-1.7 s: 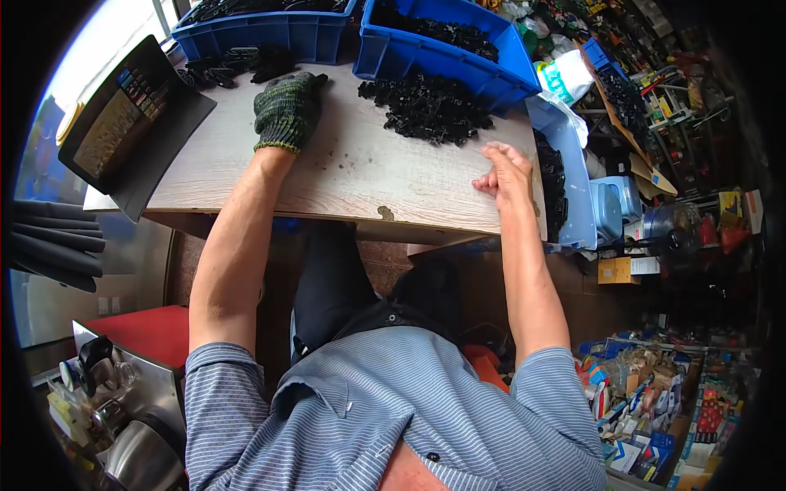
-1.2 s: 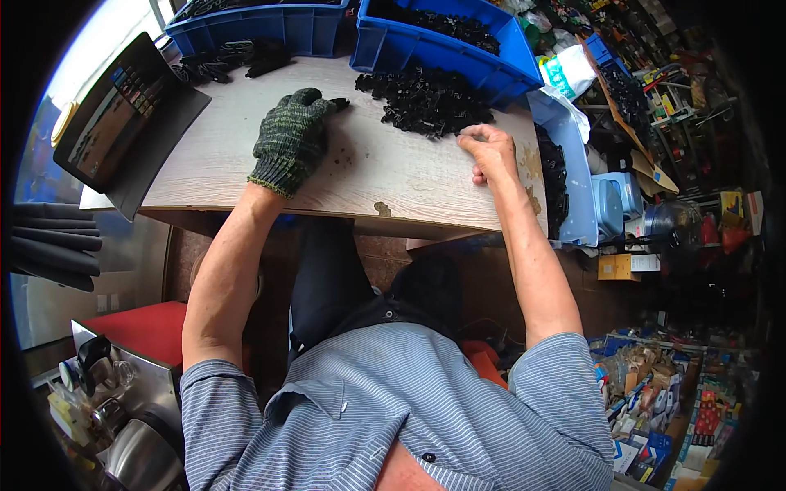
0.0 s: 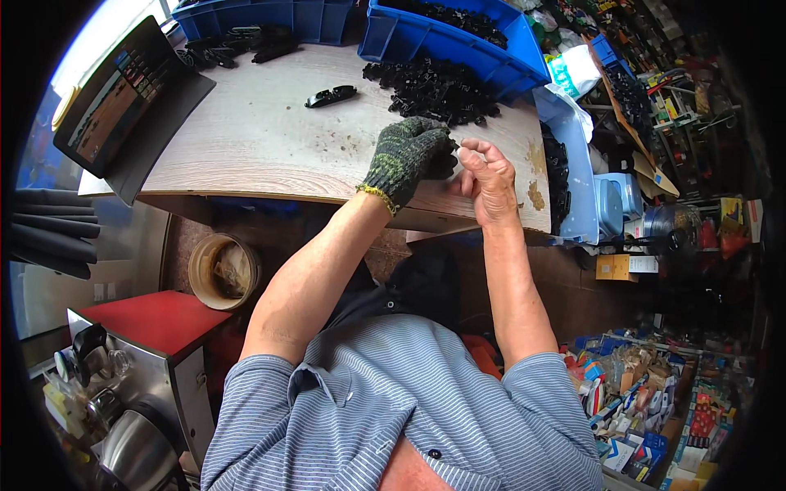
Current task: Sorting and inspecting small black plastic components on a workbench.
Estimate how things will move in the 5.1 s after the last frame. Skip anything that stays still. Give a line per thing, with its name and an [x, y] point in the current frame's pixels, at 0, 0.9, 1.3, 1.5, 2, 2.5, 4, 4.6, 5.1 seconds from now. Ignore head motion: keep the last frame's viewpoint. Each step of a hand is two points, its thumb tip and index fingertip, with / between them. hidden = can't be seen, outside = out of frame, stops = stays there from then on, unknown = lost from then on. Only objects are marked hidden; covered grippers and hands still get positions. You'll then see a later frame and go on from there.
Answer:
black oblong plastic housing: [330, 96] [354, 110] [365, 118] [369, 127] [423, 155] [431, 159] hidden hidden hidden
black oblong plastic housing: hidden hidden hidden hidden hidden hidden [302, 52] [349, 89] [333, 93]
small black plastic clip: [454, 150] [457, 148] [458, 148] [461, 146] [439, 150] hidden hidden hidden hidden
left hand: [442, 131]/[447, 137] [365, 97]/[344, 84] [355, 131]/[351, 118] [356, 136]/[355, 119] [427, 163]/[427, 148] [432, 148]/[426, 153] [301, 55]/[303, 49] [343, 108]/[358, 91] [411, 145]/[411, 139]
right hand: [463, 150]/[461, 147] [471, 151]/[467, 152] [472, 149]/[470, 150] [471, 150]/[467, 149] [445, 153]/[445, 147] [445, 152]/[444, 148] [491, 117]/[491, 129] [478, 119]/[483, 125] [490, 127]/[490, 132]

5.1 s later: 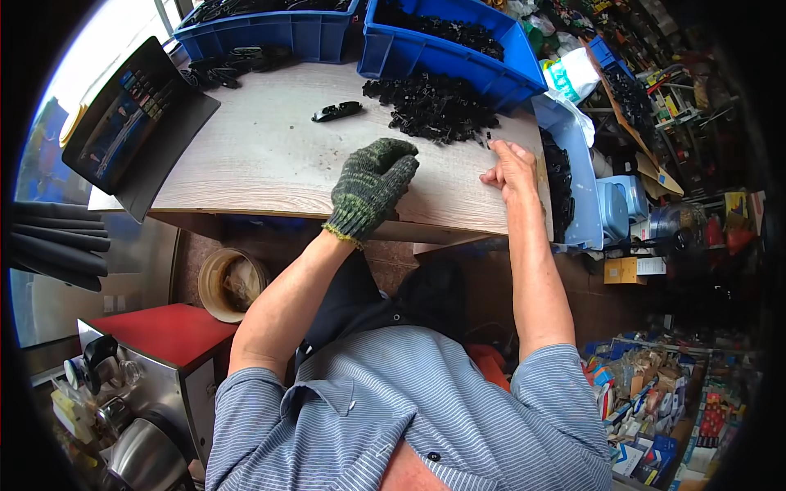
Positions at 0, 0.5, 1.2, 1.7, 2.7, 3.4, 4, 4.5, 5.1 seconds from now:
black oblong plastic housing: [336, 112] [336, 112] [336, 112] [345, 109] [428, 167] [428, 158] hidden hidden hidden
small black plastic clip: hidden [473, 145] [445, 155] [447, 157] [440, 162] hidden hidden hidden hidden
left hand: [413, 161]/[413, 154] [464, 141]/[460, 151] [438, 154]/[442, 145] [348, 108]/[331, 94] [436, 172]/[430, 167] [432, 157]/[427, 160] [433, 154]/[429, 163] [433, 161]/[434, 162] [428, 160]/[427, 159]
right hand: [491, 139]/[491, 144] [462, 153]/[460, 159] [447, 165]/[453, 157] [460, 163]/[461, 160] [445, 164]/[447, 158] [441, 156]/[441, 154] [444, 154]/[440, 149] [446, 159]/[447, 153] [441, 165]/[441, 157]

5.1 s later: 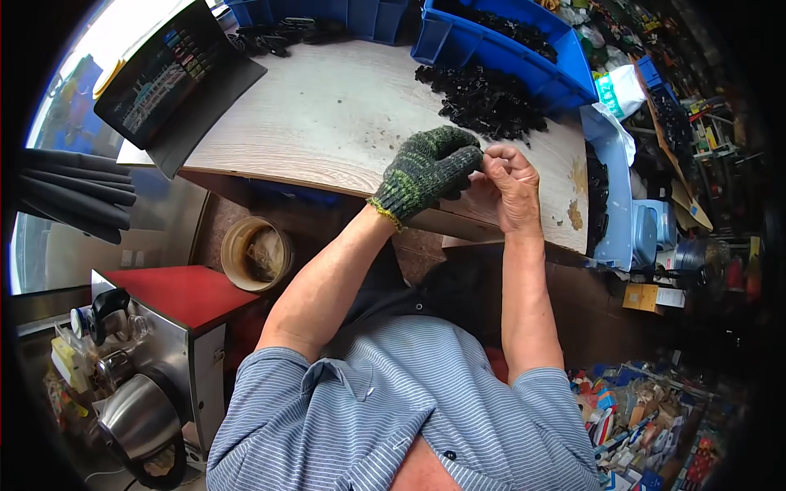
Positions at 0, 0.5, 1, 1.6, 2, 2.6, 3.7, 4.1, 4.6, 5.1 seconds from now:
black oblong plastic housing: hidden hidden [474, 157] [475, 164] [472, 156] [472, 161] [493, 150] [589, 158] hidden hidden
bunch of black oblong plastic housings: hidden hidden hidden hidden hidden hidden [328, 54] [344, 54] [336, 64] [336, 64]
left hand: [476, 152]/[474, 152] [476, 160]/[474, 153] [476, 163]/[474, 155] [474, 146]/[470, 160] [467, 143]/[463, 150] [449, 124]/[435, 98] [364, 97]/[372, 85] [370, 101]/[366, 87] [377, 110]/[385, 91] [377, 101]/[372, 80]
right hand: [486, 159]/[487, 152] [484, 158]/[485, 152] [486, 158]/[487, 154] [485, 161]/[485, 157] [483, 146]/[484, 165] [495, 158]/[496, 176] [516, 149]/[511, 171] [599, 163]/[583, 167] [534, 137]/[537, 143] [526, 135]/[529, 140]

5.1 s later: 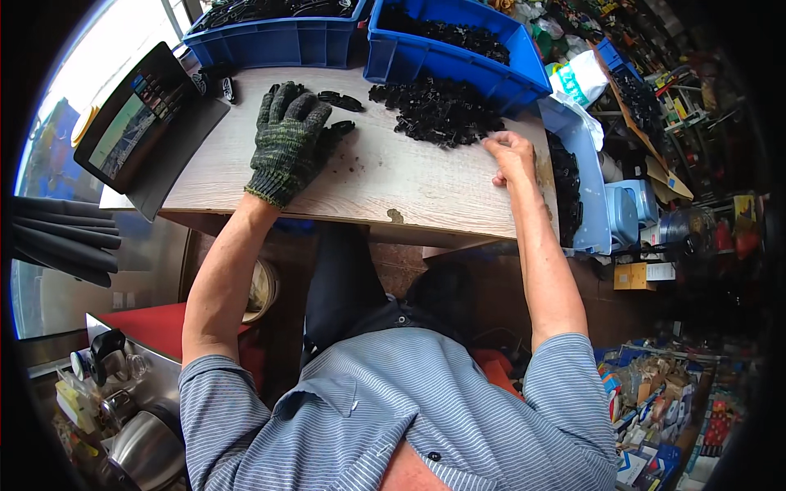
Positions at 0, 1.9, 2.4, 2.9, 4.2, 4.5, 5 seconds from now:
black oblong plastic housing: [339, 129] [400, 152] [427, 171] [425, 175] hidden hidden hidden
small black plastic clip: [483, 136] [446, 158] [436, 166] hidden hidden hidden hidden
small black plastic clip: hidden hidden hidden hidden [410, 128] [426, 140] [428, 142]
left hand: [335, 127]/[328, 108] [390, 166]/[387, 148] [433, 177]/[429, 166] [419, 166]/[415, 167] [403, 122]/[401, 121] [415, 138]/[419, 143] [415, 142]/[420, 143]
right hand: [486, 139]/[490, 143] [462, 158]/[458, 154] [445, 166]/[446, 164] [430, 166]/[434, 182] [459, 146]/[460, 151] [434, 142]/[432, 144] [438, 147]/[434, 147]

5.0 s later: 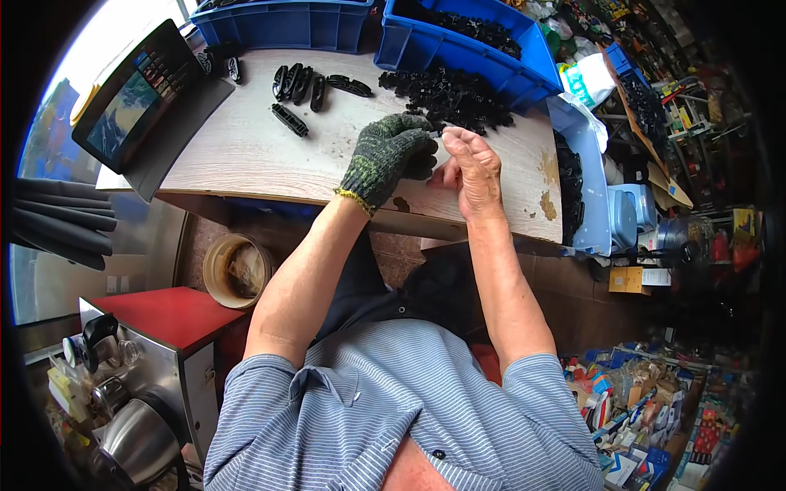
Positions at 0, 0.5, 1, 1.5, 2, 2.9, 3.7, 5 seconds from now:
black oblong plastic housing: [290, 119] [290, 119] [336, 121] [368, 110] [401, 147] [442, 160] [440, 163] hidden
small black plastic clip: [438, 131] [441, 148] [441, 146] [445, 146] [447, 148] hidden hidden hidden
left hand: [426, 130]/[430, 131] [344, 137]/[348, 118] [326, 129]/[328, 113] [367, 130]/[375, 87] [396, 154]/[391, 140] [442, 148]/[436, 154] [433, 147]/[428, 141] [408, 154]/[417, 141]
right hand: [449, 137]/[444, 137] [453, 146]/[452, 148] [454, 144]/[454, 148] [459, 146]/[458, 148] [463, 149]/[460, 151] [455, 153]/[454, 150] [456, 153]/[464, 178] [442, 148]/[441, 143]

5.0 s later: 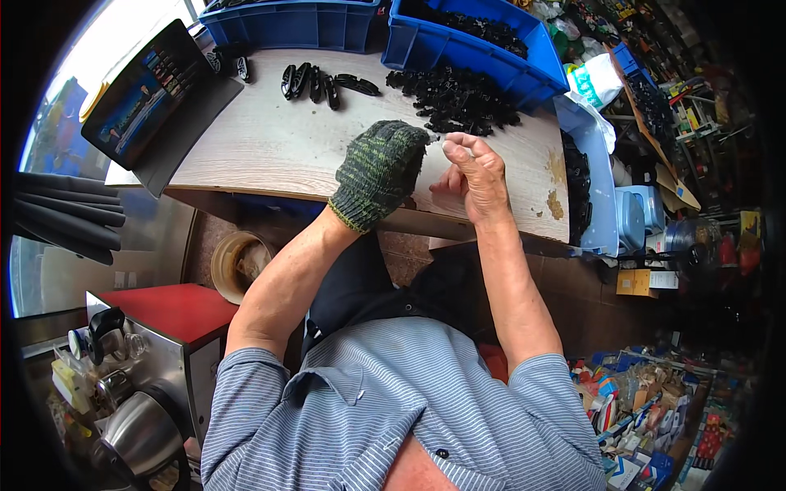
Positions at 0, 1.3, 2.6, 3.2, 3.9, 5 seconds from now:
black oblong plastic housing: [357, 85] [387, 112] [447, 151] [446, 153] [448, 153] [497, 149]
small black plastic clip: [435, 137] [442, 152] hidden hidden hidden hidden
left hand: [414, 152]/[423, 139] [383, 137]/[382, 116] [447, 149]/[442, 150] [438, 160]/[435, 148] [446, 156]/[442, 151] [429, 130]/[426, 115]
right hand: [448, 146]/[447, 142] [459, 150]/[456, 150] [457, 148]/[456, 146] [457, 150]/[456, 148] [459, 149]/[459, 147] [518, 148]/[513, 175]

